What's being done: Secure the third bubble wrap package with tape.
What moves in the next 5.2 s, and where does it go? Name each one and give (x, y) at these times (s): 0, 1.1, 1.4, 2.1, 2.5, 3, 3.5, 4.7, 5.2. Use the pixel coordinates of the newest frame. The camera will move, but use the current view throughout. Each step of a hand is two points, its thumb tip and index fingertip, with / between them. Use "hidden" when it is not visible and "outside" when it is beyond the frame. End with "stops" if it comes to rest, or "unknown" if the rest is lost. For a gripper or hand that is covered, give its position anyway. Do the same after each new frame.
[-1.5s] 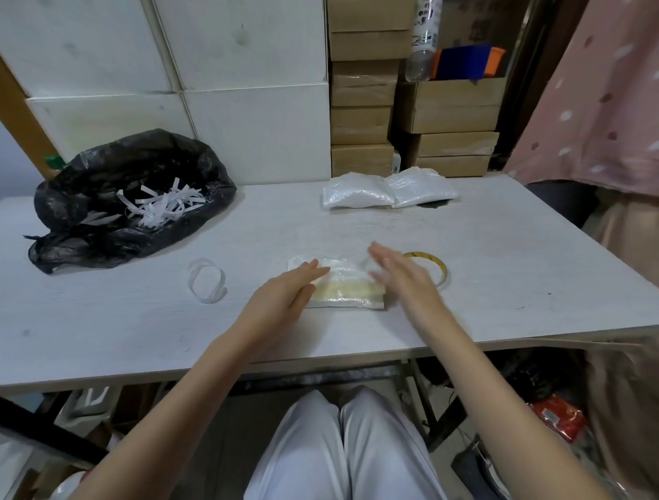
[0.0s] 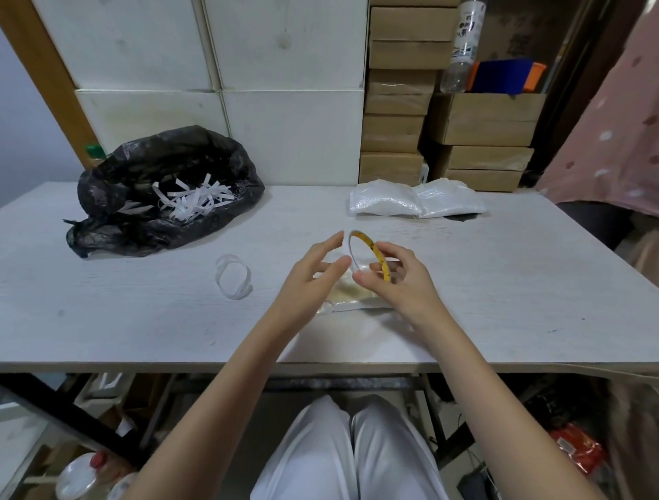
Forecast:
tape roll with yellow core: (369, 258) (371, 270) (375, 270) (381, 272) (374, 276) (369, 274) (389, 276) (405, 274) (411, 268)
left hand: (347, 257)/(350, 227) (334, 269)/(331, 266) (335, 272)/(330, 273) (321, 292)/(320, 296) (315, 297)/(318, 299) (320, 299)/(331, 299) (326, 295)/(335, 300) (342, 293)/(332, 316) (352, 293)/(346, 294)
right hand: (351, 275)/(370, 243) (348, 292)/(374, 246) (339, 277)/(387, 236) (341, 288)/(393, 233) (338, 299)/(383, 241) (331, 286)/(384, 233) (353, 287)/(411, 233) (368, 290)/(414, 247) (374, 280)/(428, 234)

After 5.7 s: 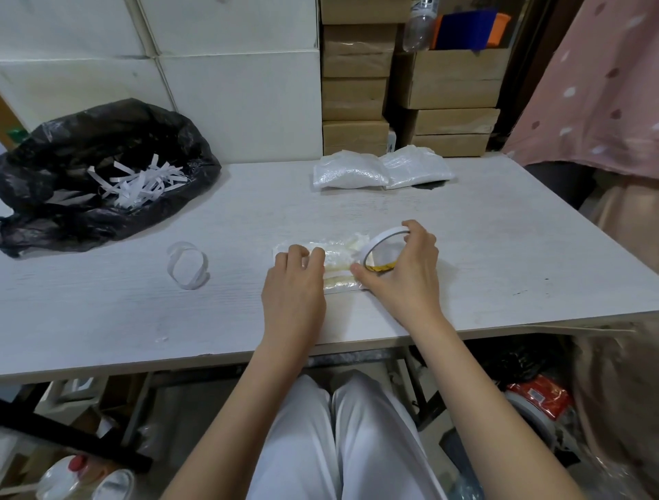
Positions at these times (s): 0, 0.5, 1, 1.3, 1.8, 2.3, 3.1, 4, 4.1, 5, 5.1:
tape roll with yellow core: (387, 250) (399, 247) (402, 256) (400, 256) hidden hidden (410, 259) (421, 259) stops
left hand: (300, 276)/(311, 273) (314, 280)/(341, 267) (353, 284)/(361, 274) (353, 288)/(361, 276) (357, 288)/(363, 275) (361, 288)/(364, 272) (355, 277)/(357, 247) (356, 269)/(365, 254) (361, 265)/(367, 254) (368, 259)/(365, 265) (364, 260)/(364, 265)
right hand: (353, 265)/(403, 220) (364, 253)/(416, 213) (372, 267)/(416, 245) (370, 271)/(408, 256) (378, 267)/(380, 260) (379, 266)/(380, 267) (393, 268)/(386, 238) (381, 256)/(373, 267) (379, 255)/(371, 265) (370, 265)/(366, 274) (370, 266)/(366, 274)

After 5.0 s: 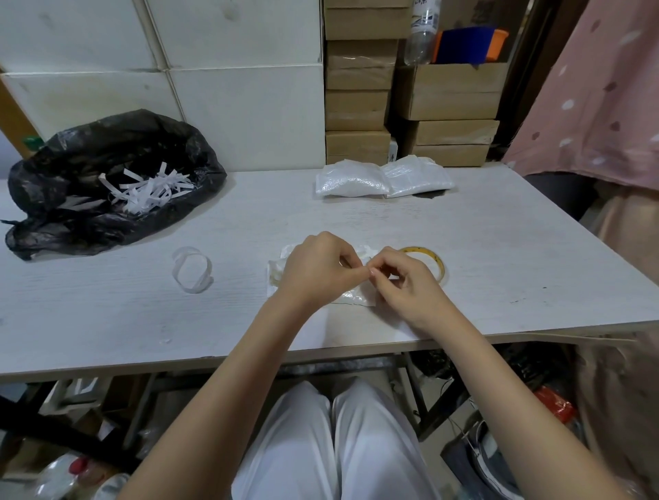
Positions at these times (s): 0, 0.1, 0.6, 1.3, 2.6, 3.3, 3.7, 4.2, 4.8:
white bubble wrap package: (332, 278) (332, 279) (334, 281) (320, 275) (321, 278) (313, 265) (326, 270) (325, 275) (326, 270)
white tape backing strip: hidden hidden (349, 269) (272, 266) (208, 270) stops
left hand: (367, 266)/(365, 271) (364, 266)/(363, 272) (339, 258)/(345, 267) (261, 233)/(258, 235) (300, 273)/(302, 258) (292, 216)/(293, 235) (323, 269)/(303, 263) (336, 297)/(335, 260) (311, 241)/(303, 265)
right hand: (369, 271)/(365, 280) (369, 272)/(365, 280) (370, 266)/(367, 274) (346, 281)/(370, 269) (352, 272)/(357, 266) (352, 234)/(357, 230) (351, 271)/(373, 226) (359, 274)/(369, 253) (358, 239)/(353, 249)

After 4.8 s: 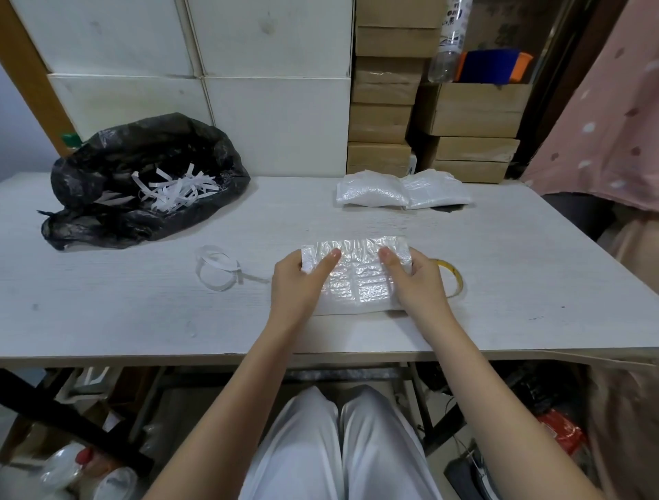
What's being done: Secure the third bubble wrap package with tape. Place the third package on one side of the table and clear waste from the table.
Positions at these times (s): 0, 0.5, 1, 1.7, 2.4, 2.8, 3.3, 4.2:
white bubble wrap package: (356, 275) (356, 278) (358, 281) (358, 281) (346, 277) (324, 225) (291, 188) (286, 188)
left hand: (335, 247)/(326, 270) (322, 247)/(307, 260) (332, 261)/(339, 270) (335, 270)/(327, 255) (333, 251)/(317, 258) (301, 221)/(289, 237) (280, 194)/(263, 194) (263, 180)/(258, 186)
right hand: (381, 248)/(375, 257) (380, 254)/(392, 264) (348, 271)/(341, 273) (346, 278)/(366, 253) (363, 260)/(378, 250) (349, 218)/(360, 233) (329, 197)/(328, 190) (321, 181)/(317, 182)

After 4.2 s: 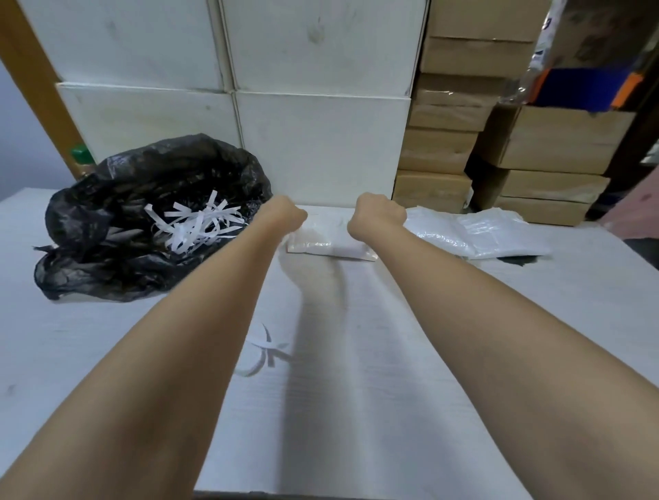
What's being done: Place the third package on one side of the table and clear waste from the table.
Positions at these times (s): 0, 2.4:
left hand: (298, 219)/(292, 224) (186, 195)/(191, 194)
right hand: (369, 224)/(363, 224) (214, 206)/(220, 210)

